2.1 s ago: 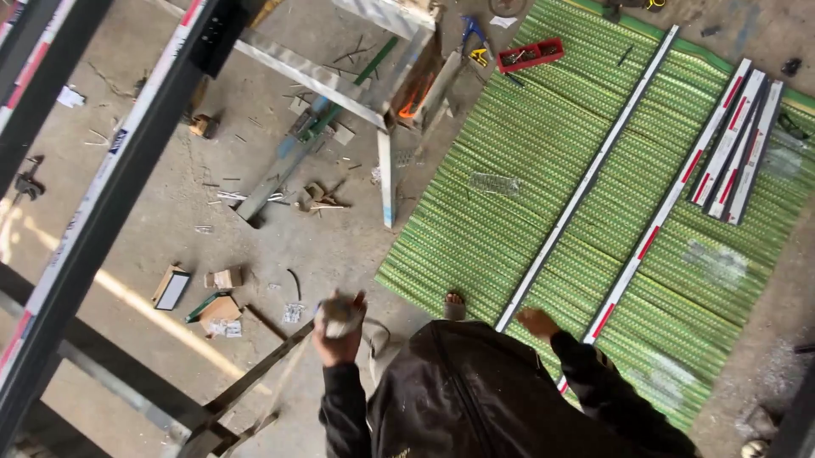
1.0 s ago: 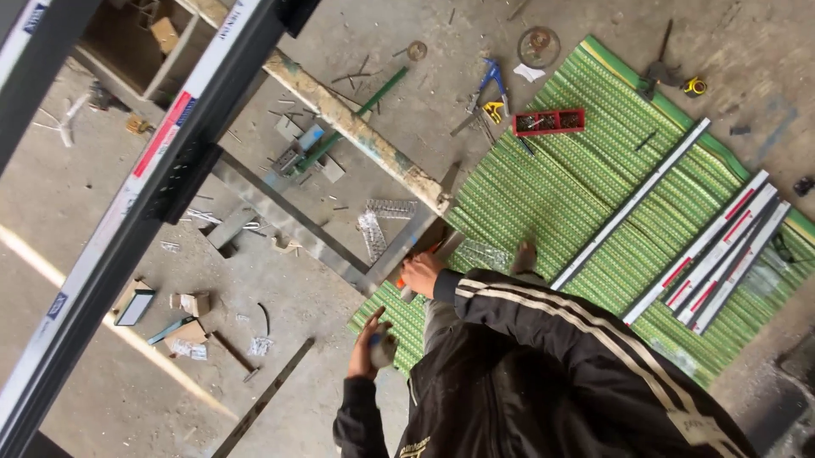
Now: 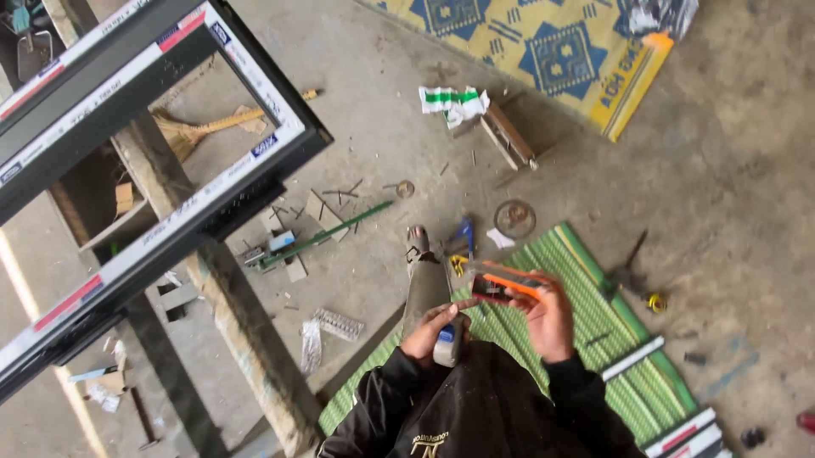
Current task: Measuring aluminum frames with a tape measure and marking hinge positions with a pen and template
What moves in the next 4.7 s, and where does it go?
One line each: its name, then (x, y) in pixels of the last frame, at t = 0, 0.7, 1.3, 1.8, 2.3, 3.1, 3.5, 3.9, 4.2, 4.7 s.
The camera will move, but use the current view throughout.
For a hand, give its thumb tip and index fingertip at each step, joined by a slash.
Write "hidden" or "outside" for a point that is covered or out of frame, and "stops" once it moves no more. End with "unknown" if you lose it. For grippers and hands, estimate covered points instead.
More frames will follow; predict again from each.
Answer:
tape measure: (447, 342) outside outside outside outside (33, 10) outside outside outside (8, 40)
orange utility knife: (507, 281) outside outside outside outside (27, 23) outside outside outside (6, 70)
wide dark aluminum frame: (57, 61) (57, 61) (57, 61) (57, 61) (52, 57) outside outside outside outside outside
left hand: (457, 308)/(476, 302) outside (226, 10)/outside outside outside outside/(1, 13) outside outside outside outside
right hand: (540, 287)/(534, 275) outside outside outside outside outside outside outside outside outside

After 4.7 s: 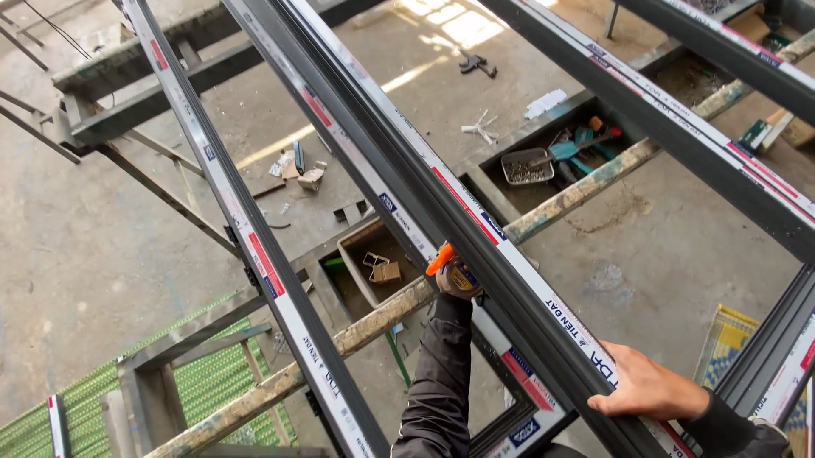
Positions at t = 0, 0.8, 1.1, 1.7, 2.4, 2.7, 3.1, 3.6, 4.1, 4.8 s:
tape measure: (460, 277) outside outside (502, 375) (504, 375) (504, 376) (505, 376) outside outside outside
orange utility knife: (441, 260) (380, 426) (432, 425) (492, 347) (494, 344) (495, 343) (497, 340) outside outside outside
wide dark aluminum frame: (420, 172) (419, 253) (426, 268) (441, 271) (405, 222) (394, 215) (425, 271) (438, 294) stops
left hand: (443, 243)/(457, 244) (371, 427)/(390, 387) (427, 434)/(441, 423) (529, 331)/(500, 346) (490, 296)/(464, 291) (472, 279)/(450, 280) (531, 324)/(505, 348) outside outside outside
right hand: (592, 401)/(570, 361) outside/(537, 401) outside/(542, 390) outside outside (804, 321)/(798, 314) (809, 319)/outside outside outside outside

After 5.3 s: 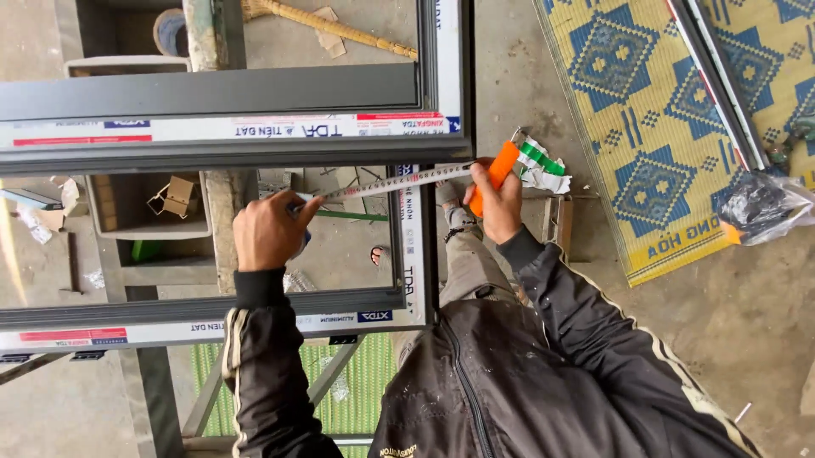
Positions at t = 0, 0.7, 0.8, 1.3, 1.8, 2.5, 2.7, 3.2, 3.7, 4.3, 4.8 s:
tape measure: (293, 214) (286, 225) (284, 224) (271, 217) (280, 207) (278, 206) (278, 206) (271, 199) stops
orange utility knife: (495, 174) (421, 118) (420, 118) (444, 111) stops
blue and white pen: hidden hidden hidden hidden hidden outside outside (505, 337) (402, 194) stops
left hand: (324, 202)/(303, 212) (317, 202)/(295, 215) (315, 204)/(293, 216) (304, 207)/(284, 212) (308, 203)/(290, 207) (311, 195)/(284, 211) (312, 192)/(288, 204) (304, 187)/(284, 202) (299, 186)/(281, 203) stops
right hand: (473, 166)/(475, 163) (443, 133)/(425, 103) (437, 134)/(419, 104) (503, 312)/(493, 312) (472, 407)/(464, 415) outside outside (470, 335)/(474, 349) (373, 186)/(371, 179) (371, 183)/(369, 181) (368, 186)/(366, 183)

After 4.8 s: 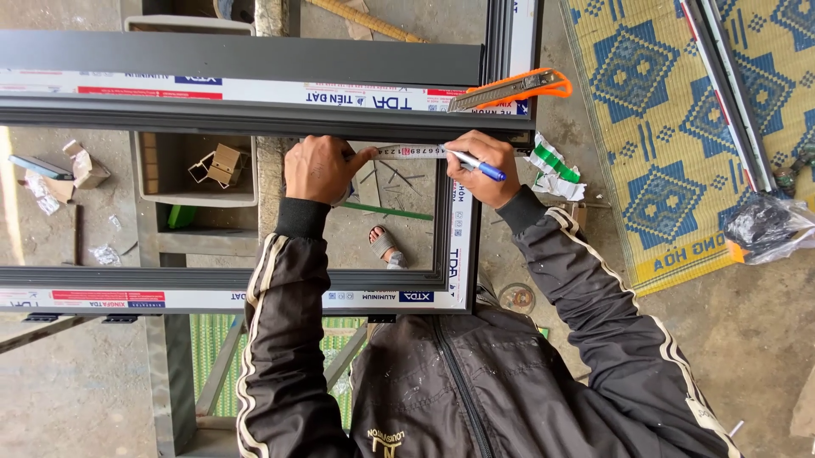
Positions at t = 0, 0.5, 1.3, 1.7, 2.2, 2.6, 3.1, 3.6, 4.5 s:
tape measure: (341, 163) (341, 172) (129, 217) outside outside outside outside outside outside
blue and white pen: (476, 164) (518, 176) (569, 251) (260, 224) (28, 169) (28, 165) (41, 168) (37, 168) (338, 305)
left hand: (372, 149)/(349, 167) (372, 159)/(346, 177) (164, 181)/(142, 203) (3, 160)/outside outside outside outside outside (13, 337)/(5, 341)
right hand: (448, 151)/(446, 149) (498, 158)/(486, 152) (554, 228)/(538, 220) (234, 202)/(236, 186) (7, 157)/outside (8, 151)/(6, 149) (23, 152)/(20, 153) (19, 154)/(18, 155) (323, 282)/(308, 276)

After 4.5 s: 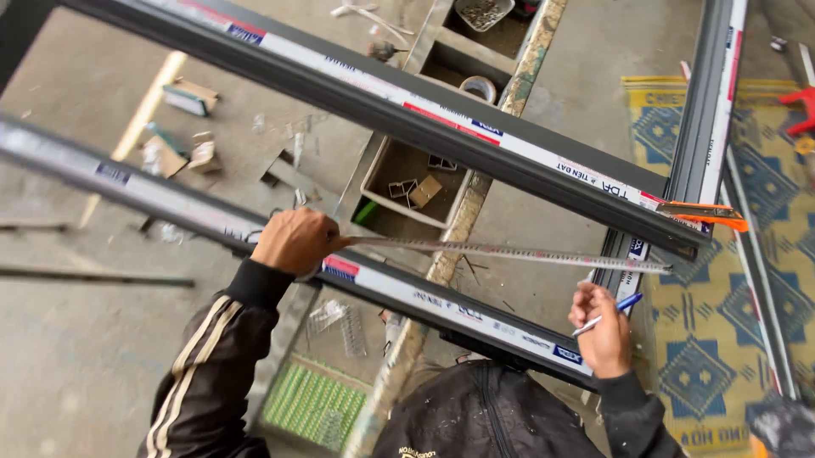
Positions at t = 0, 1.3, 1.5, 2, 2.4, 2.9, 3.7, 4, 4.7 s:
tape measure: (306, 252) outside outside outside outside outside outside outside outside
blue and white pen: (607, 316) outside outside outside outside outside outside outside outside
left hand: (349, 246)/(329, 248) outside outside outside outside outside outside outside outside
right hand: (595, 293)/(581, 285) outside outside outside outside outside outside outside outside

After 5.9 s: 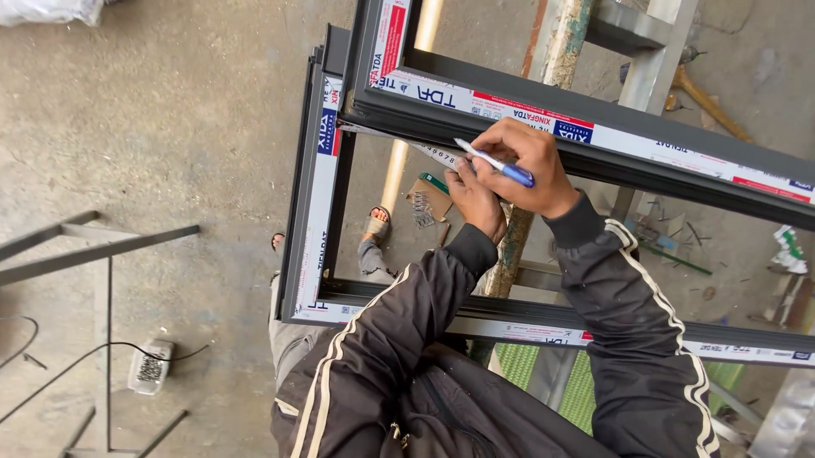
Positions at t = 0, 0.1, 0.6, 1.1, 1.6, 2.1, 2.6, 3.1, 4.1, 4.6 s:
tape measure: (484, 184) (481, 184) (484, 189) (483, 188) (484, 190) (497, 206) (302, 441) outside outside hidden
blue and white pen: (497, 164) (484, 163) (472, 168) (470, 168) (474, 167) (600, 217) outside outside outside hidden
left hand: (461, 160)/(472, 165) (459, 158)/(470, 164) (458, 157)/(468, 162) (457, 156)/(468, 159) (460, 154)/(469, 156) (457, 188)/(475, 182) (261, 396)/(282, 408) outside outside unknown
right hand: (471, 160)/(472, 147) (459, 158)/(463, 148) (452, 159)/(454, 157) (450, 159)/(453, 157) (457, 158)/(459, 158) (582, 197)/(577, 189) outside outside outside unknown

